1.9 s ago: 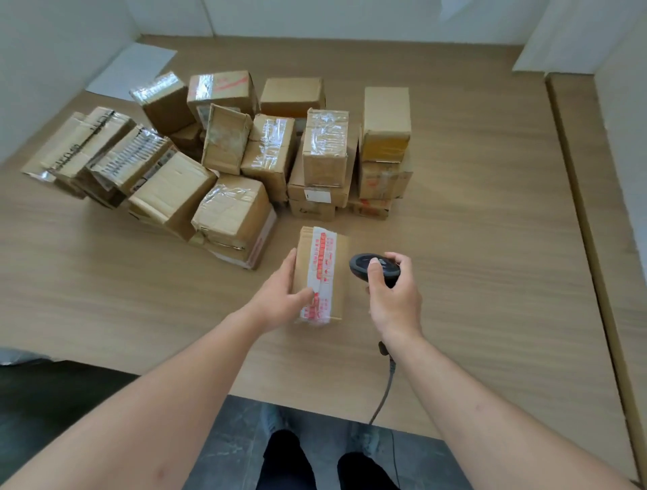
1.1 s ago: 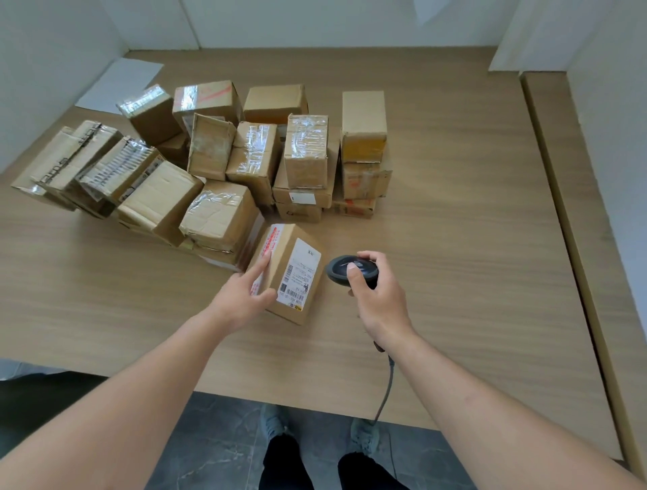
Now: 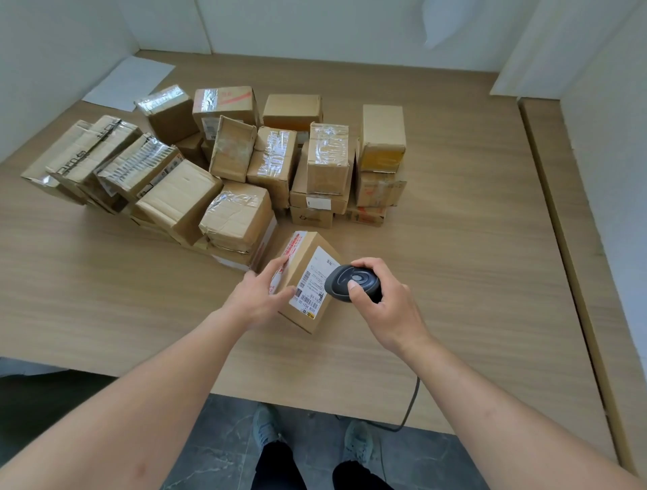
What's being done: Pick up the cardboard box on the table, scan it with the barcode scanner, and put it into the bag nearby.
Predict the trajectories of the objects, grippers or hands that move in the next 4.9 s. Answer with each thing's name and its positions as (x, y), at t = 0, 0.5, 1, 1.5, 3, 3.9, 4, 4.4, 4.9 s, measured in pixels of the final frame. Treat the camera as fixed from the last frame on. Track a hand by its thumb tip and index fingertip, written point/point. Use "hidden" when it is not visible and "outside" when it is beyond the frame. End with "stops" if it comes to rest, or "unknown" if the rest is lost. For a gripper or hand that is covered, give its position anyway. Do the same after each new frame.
black handheld barcode scanner: (352, 283) (374, 295) (375, 260) (320, 226) outside outside outside outside outside
cardboard box with red-and-white tape: (306, 280) (320, 272) (308, 224) (258, 182) outside outside outside outside outside
left hand: (297, 286)/(286, 252) (317, 288)/(292, 227) (306, 254)/(265, 179) (252, 215)/(200, 128) outside outside outside outside outside
right hand: (353, 286)/(352, 271) (376, 290)/(377, 283) (380, 256)/(380, 246) (328, 221)/(332, 207) outside outside outside outside outside

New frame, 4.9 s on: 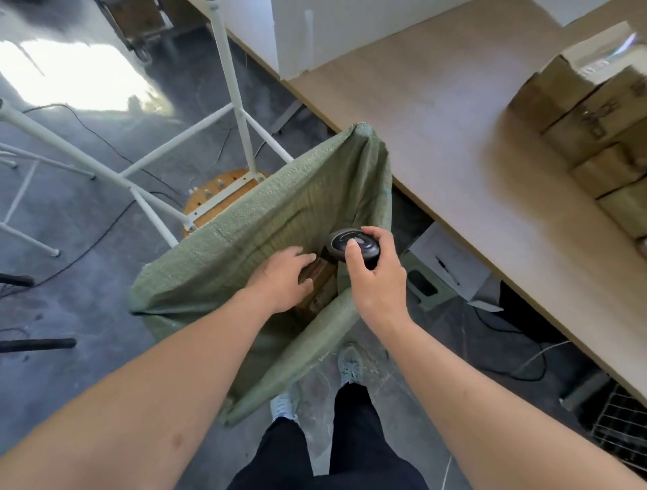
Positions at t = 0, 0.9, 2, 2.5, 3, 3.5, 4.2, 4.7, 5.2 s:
black handheld barcode scanner: (351, 245) outside outside outside outside outside outside outside outside
left hand: (312, 278)/(312, 249) (598, 284)/(600, 231) outside outside outside outside outside outside outside
right hand: (353, 242)/(360, 230) outside outside outside outside outside outside outside outside

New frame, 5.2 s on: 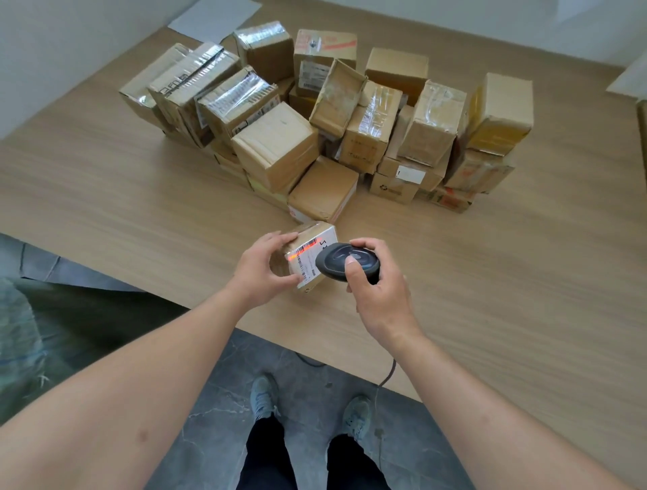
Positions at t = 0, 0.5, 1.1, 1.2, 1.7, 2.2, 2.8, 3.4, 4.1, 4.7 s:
black handheld barcode scanner: (347, 262) (352, 257) (363, 269) (357, 258) (271, 180) (158, 191) outside outside outside outside
small cardboard box with clear tape: (309, 254) (309, 254) (310, 258) (305, 246) (206, 133) (76, 161) outside outside outside outside
left hand: (304, 279)/(296, 235) (302, 279)/(296, 237) (304, 269)/(298, 212) (297, 260)/(288, 202) (211, 160)/(177, 88) (94, 178)/(23, 94) outside outside outside outside
right hand: (350, 259)/(350, 246) (355, 254)/(355, 242) (366, 260)/(366, 255) (360, 249)/(360, 244) (274, 169)/(279, 163) (151, 178)/(161, 166) outside outside outside outside

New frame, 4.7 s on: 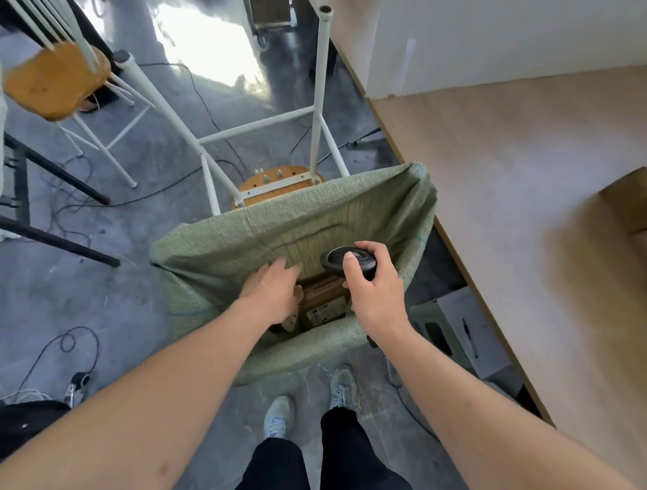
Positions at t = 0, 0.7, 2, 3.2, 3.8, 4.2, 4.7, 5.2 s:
black handheld barcode scanner: (350, 261) (456, 375) outside outside outside outside outside outside
left hand: (299, 287)/(300, 261) (376, 327)/(385, 285) outside outside outside outside outside outside
right hand: (349, 255)/(354, 246) (463, 374)/(476, 356) outside outside outside outside outside outside

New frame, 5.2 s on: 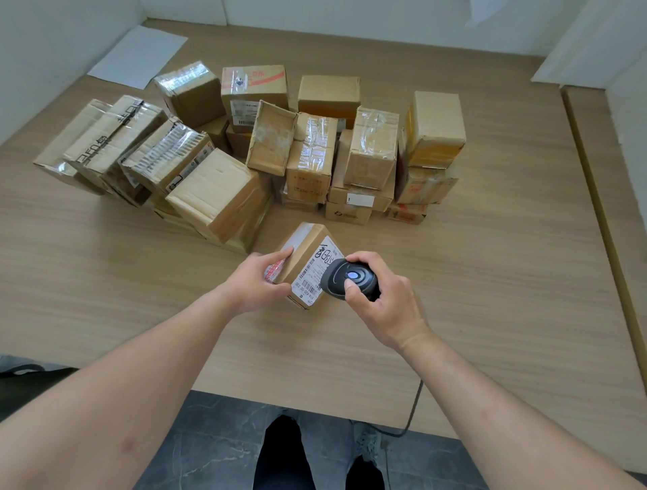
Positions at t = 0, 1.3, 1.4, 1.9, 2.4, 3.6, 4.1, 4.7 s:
black handheld barcode scanner: (349, 279) (30, 479) outside outside outside outside outside (55, 384)
flat cardboard box with white tape: (306, 264) outside outside outside outside outside hidden hidden
left hand: (288, 283)/(291, 246) outside outside outside outside outside outside (54, 365)/(54, 303)
right hand: (351, 283)/(349, 261) (18, 479)/(30, 444) outside outside outside outside outside (34, 383)/(74, 348)

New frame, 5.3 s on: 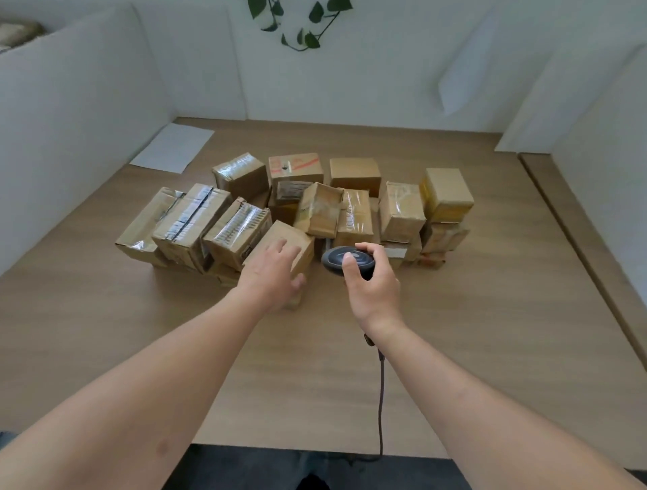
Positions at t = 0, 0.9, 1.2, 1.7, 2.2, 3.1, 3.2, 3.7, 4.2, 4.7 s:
black handheld barcode scanner: (348, 261) (377, 279) (413, 311) (408, 328) (398, 333) (411, 326) (415, 319) (420, 306) (377, 287) (252, 321)
cardboard box marked 2934: (282, 251) (310, 282) (339, 316) (344, 331) (323, 331) (336, 328) (338, 323) (336, 310) (295, 272) (206, 310)
left hand: (306, 275)/(300, 244) (339, 303)/(315, 263) (371, 340)/(346, 298) (373, 358)/(352, 313) (337, 342)/(321, 312) (350, 363)/(323, 301) (350, 360)/(326, 297) (346, 351)/(320, 284) (290, 314)/(274, 249) (185, 363)/(164, 309)
right hand: (349, 254)/(355, 248) (378, 272)/(380, 267) (413, 304)/(409, 298) (408, 322)/(406, 317) (399, 326)/(394, 320) (416, 319)/(414, 313) (423, 310)/(419, 307) (428, 298)/(423, 294) (384, 281)/(380, 271) (250, 313)/(255, 295)

